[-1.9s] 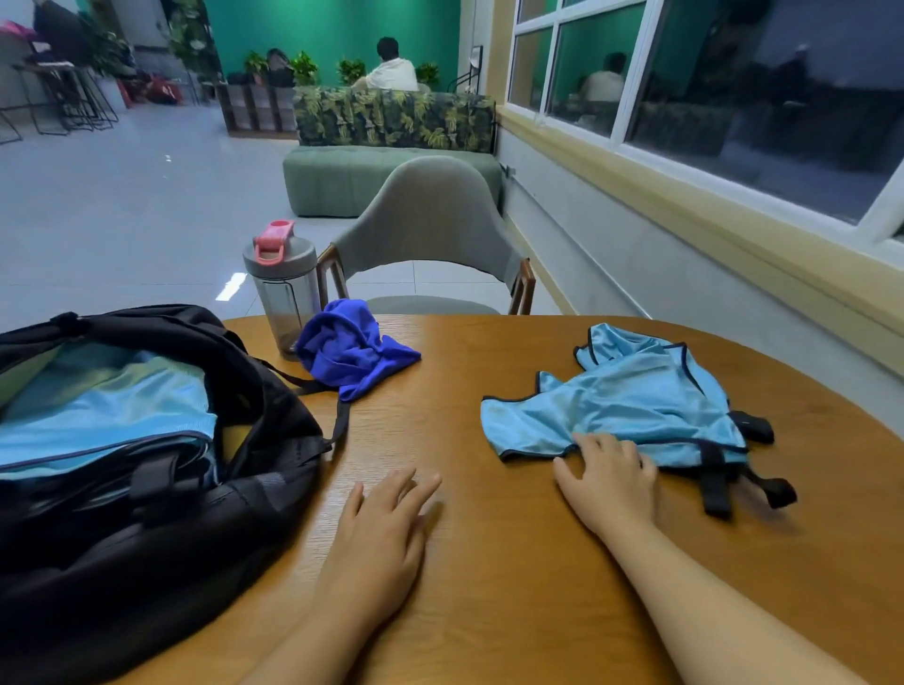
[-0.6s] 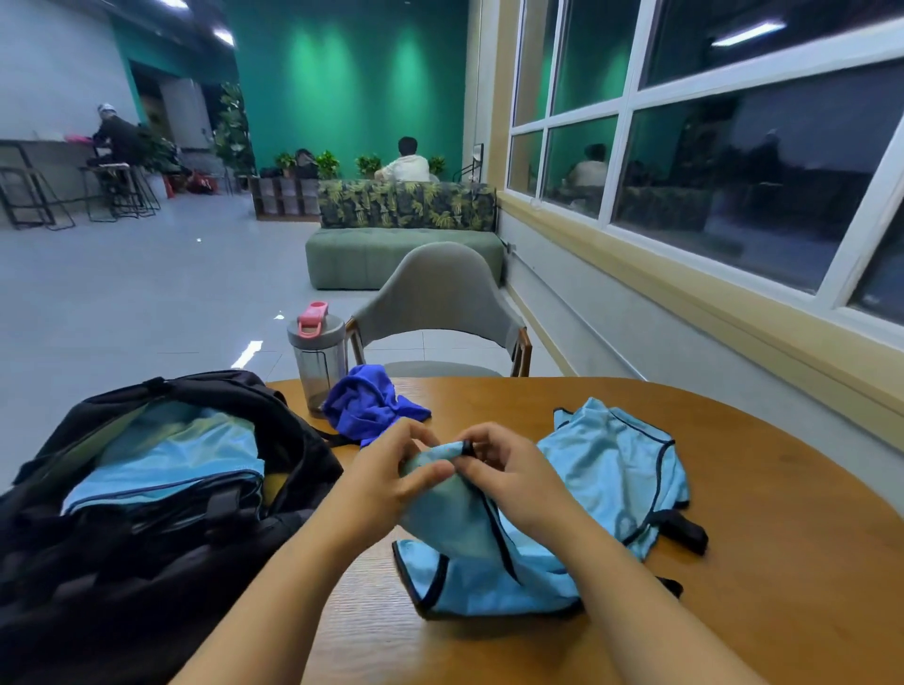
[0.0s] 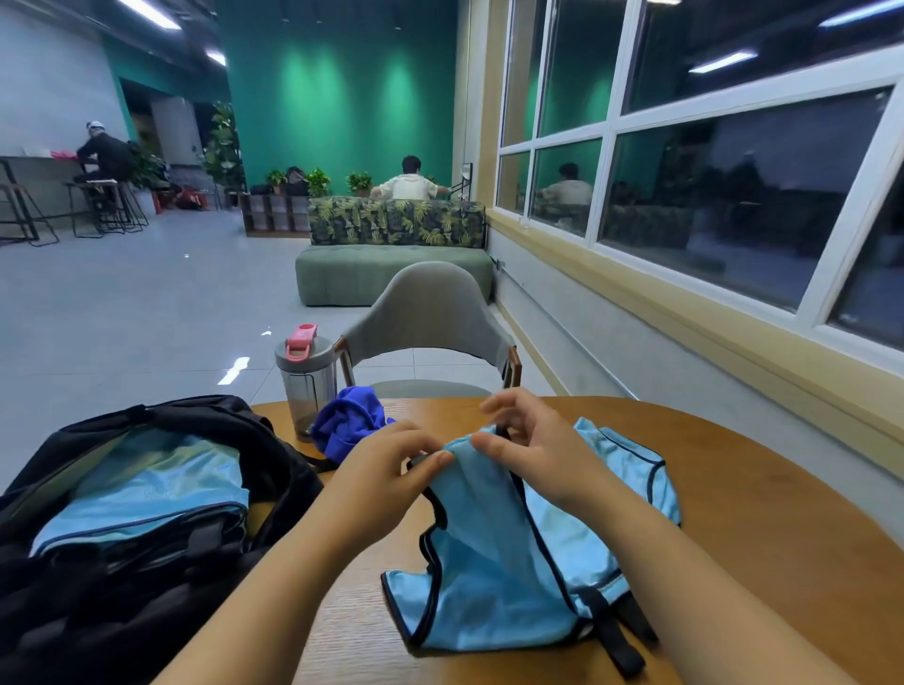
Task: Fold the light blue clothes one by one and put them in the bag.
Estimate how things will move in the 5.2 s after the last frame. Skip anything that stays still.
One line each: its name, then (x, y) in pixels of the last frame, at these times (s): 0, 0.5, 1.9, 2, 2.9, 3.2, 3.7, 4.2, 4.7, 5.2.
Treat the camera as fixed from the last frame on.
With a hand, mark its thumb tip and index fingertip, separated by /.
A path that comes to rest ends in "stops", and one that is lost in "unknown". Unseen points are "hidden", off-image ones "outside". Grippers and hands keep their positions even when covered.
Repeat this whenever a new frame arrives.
light blue sports bib with black trim: (523, 544) (521, 542) (529, 484) (514, 490) (520, 492) (513, 522) (512, 556) (500, 555) (496, 562) (502, 558)
left hand: (450, 452)/(452, 462) (484, 407)/(483, 396) (497, 383)/(492, 386) (488, 385)/(479, 383) (403, 371)/(440, 384) (479, 475)/(481, 459) (439, 465)/(430, 480) (454, 493)/(442, 491) (449, 509)/(422, 481) (441, 523)/(411, 496)
right hand: (466, 435)/(474, 414) (501, 402)/(487, 407) (481, 419)/(475, 381) (479, 400)/(480, 397) (490, 344)/(490, 347) (481, 397)/(486, 373) (464, 475)/(460, 472) (463, 488)/(432, 473) (444, 496)/(428, 482) (461, 491)/(437, 479)

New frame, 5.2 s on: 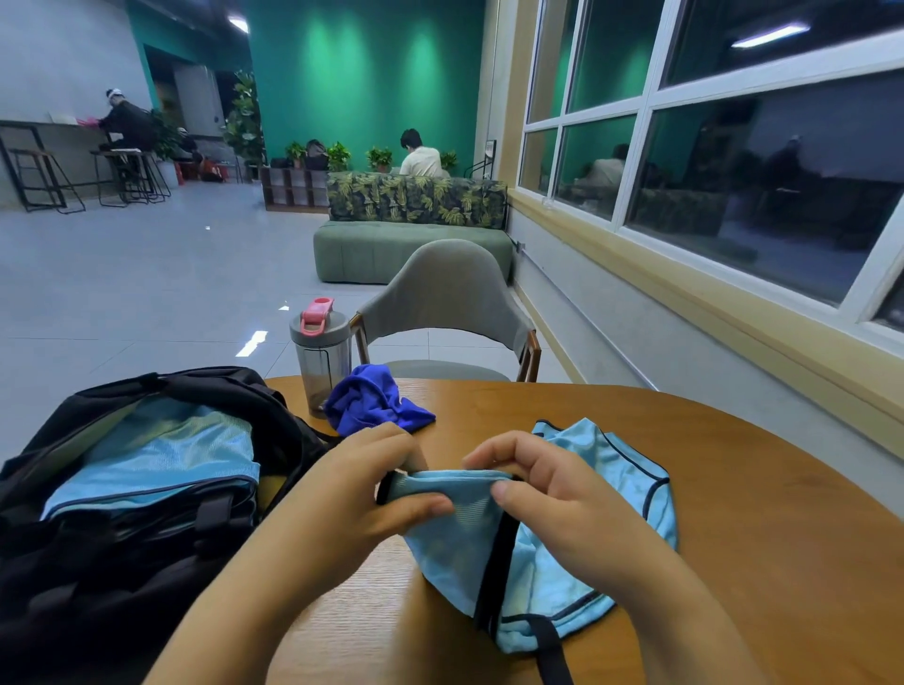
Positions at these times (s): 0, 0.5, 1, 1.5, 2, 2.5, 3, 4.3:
light blue sports bib with black trim: (525, 558) (521, 542) (529, 545) (539, 533) (579, 409) (620, 298) (599, 315) (563, 305)
left hand: (461, 517)/(428, 484) (442, 473)/(438, 469) (451, 476)/(450, 468) (494, 465)/(486, 453) (552, 205)/(574, 151) outside (626, 72)/(645, 52) (554, 150)/(483, 185)
right hand: (482, 482)/(457, 468) (517, 450)/(496, 423) (526, 449)/(505, 422) (549, 436)/(524, 411) (662, 182)/(623, 191) outside outside outside

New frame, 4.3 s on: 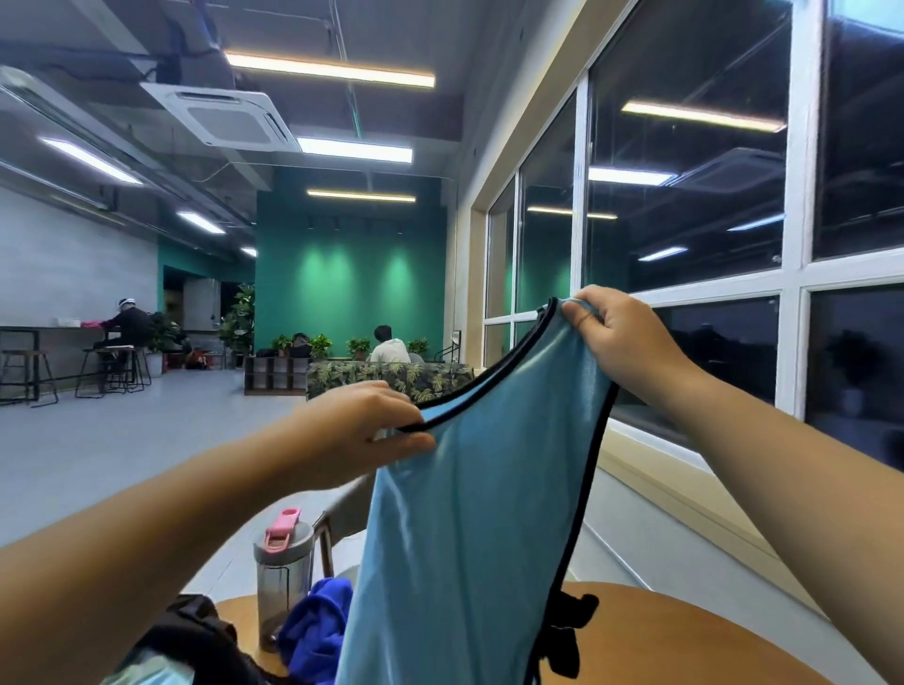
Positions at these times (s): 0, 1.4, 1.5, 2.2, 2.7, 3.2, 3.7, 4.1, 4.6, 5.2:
light blue sports bib with black trim: (473, 544) (432, 617) (435, 627) outside outside outside outside outside outside outside
left hand: (448, 446)/(409, 462) (375, 430)/(361, 410) (381, 444)/(349, 432) (467, 574)/(396, 512) outside/(346, 667) outside outside outside outside outside
right hand: (561, 301)/(565, 323) (584, 269)/(580, 296) (584, 267)/(594, 298) (695, 201)/(729, 262) (552, 389)/(595, 429) (496, 529)/(514, 553) (481, 576)/(499, 588) (468, 603)/(483, 614) (481, 616)/(479, 609) outside

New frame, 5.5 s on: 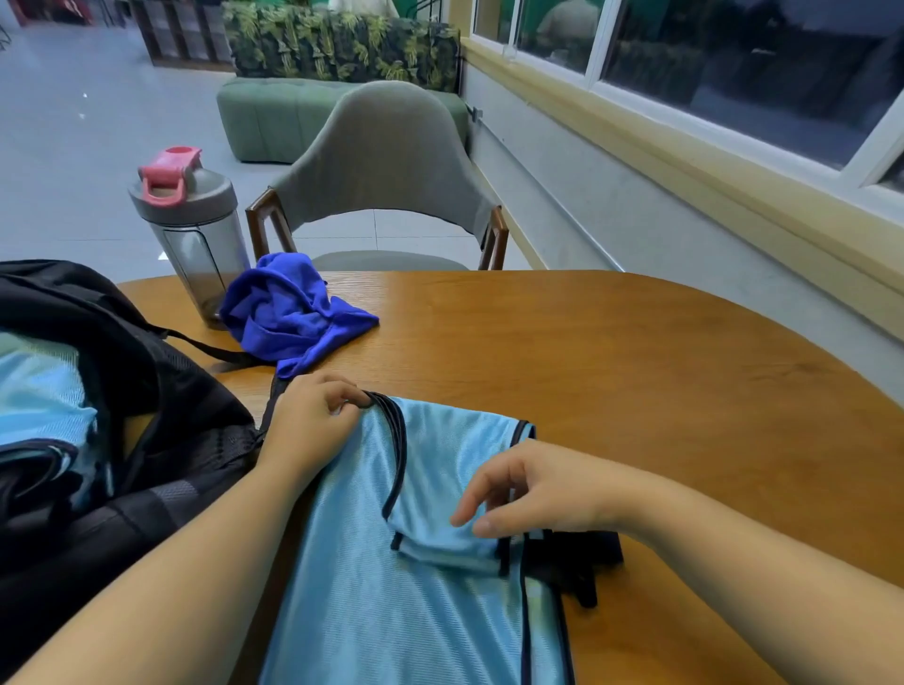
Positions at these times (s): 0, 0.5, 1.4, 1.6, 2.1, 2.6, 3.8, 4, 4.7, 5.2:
light blue sports bib with black trim: (417, 579) (419, 579) (436, 555) (443, 540) (448, 558) (448, 558) (480, 580) (482, 580) (481, 571) (481, 563)
left hand: (351, 405)/(373, 404) (348, 408)/(369, 403) (353, 395)/(368, 381) (362, 393)/(367, 371) (379, 443)/(371, 404) (579, 684)/(532, 676) (534, 603)/(526, 517) (535, 593)/(528, 513) (532, 593)/(541, 519) (529, 593)/(517, 486)
right hand: (466, 525)/(455, 524) (526, 449)/(492, 422) (521, 387)/(496, 381) (514, 369)/(511, 374) (546, 411)/(553, 404) (552, 558)/(573, 579) (574, 527)/(554, 506) (537, 500)/(555, 504) (526, 372)/(506, 361) (493, 420)/(508, 368)

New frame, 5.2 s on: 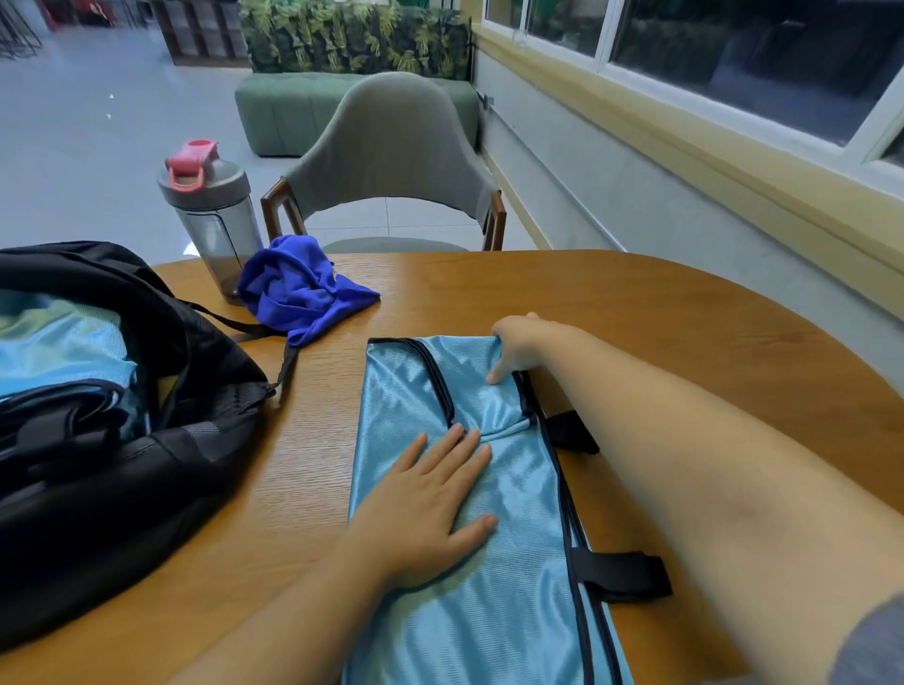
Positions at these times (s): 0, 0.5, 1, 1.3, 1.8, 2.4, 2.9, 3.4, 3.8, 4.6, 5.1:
light blue sports bib with black trim: (473, 516) (472, 500) (470, 488) (468, 505) (473, 551) (479, 553) (478, 558) (477, 567) stops
left hand: (496, 515)/(493, 432) (493, 500)/(499, 430) (449, 384)/(449, 329) (416, 370)/(415, 355) (431, 571)/(448, 545) (455, 556)/(459, 543) (468, 556)/(470, 538) (500, 545)/(497, 526) (504, 549)/(523, 475) (540, 609)/(557, 539) (489, 559)/(491, 471)
right hand: (481, 383)/(498, 338) (481, 332)/(490, 325) (501, 321)/(498, 316) (520, 371)/(508, 364) (552, 549)/(520, 469) (536, 413)/(502, 415) (579, 414)/(547, 394) (577, 567)/(554, 572) (600, 682)/(584, 681) (632, 582)/(610, 594) (525, 506)/(532, 440)

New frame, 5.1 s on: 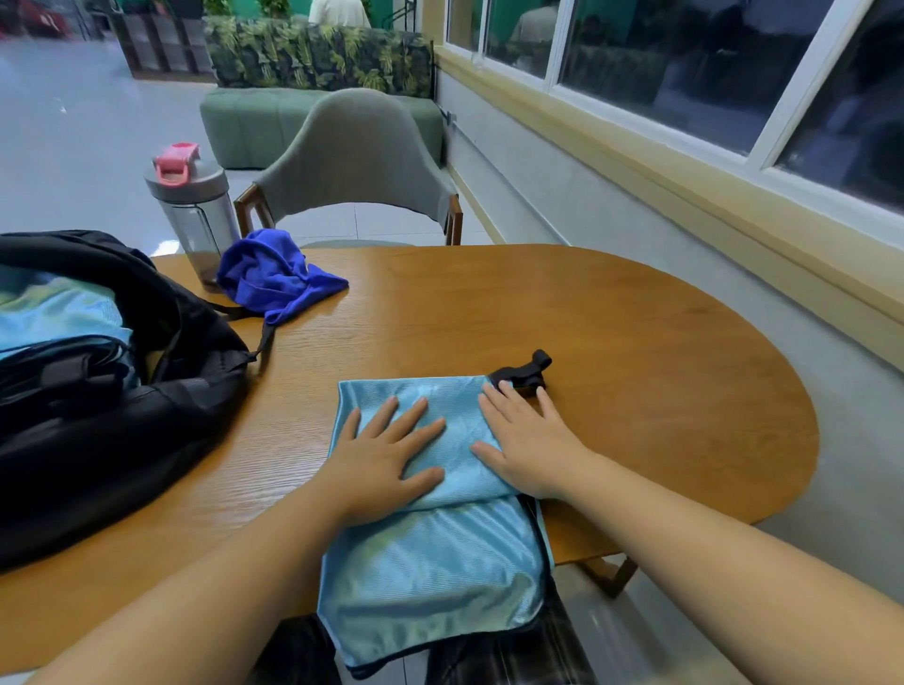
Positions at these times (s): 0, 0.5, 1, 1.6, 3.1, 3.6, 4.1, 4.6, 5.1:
light blue sports bib with black trim: (435, 516) (420, 463) (422, 445) (422, 432) (424, 489) (385, 483) (285, 435) (126, 370) (4, 325)
left hand: (441, 472)/(445, 415) (423, 394)/(433, 362) (385, 332)/(387, 309) (370, 301)/(370, 300) (359, 475)/(343, 467) (321, 441)/(310, 412) (216, 404)/(220, 394) outside outside
right hand: (473, 441)/(480, 391) (452, 381)/(463, 345) (459, 341)/(461, 311) (472, 323)/(481, 315) (386, 419)/(402, 382) (356, 414)/(353, 407) (285, 321)/(261, 314) (181, 249)/(148, 250) (61, 203)/(99, 193)

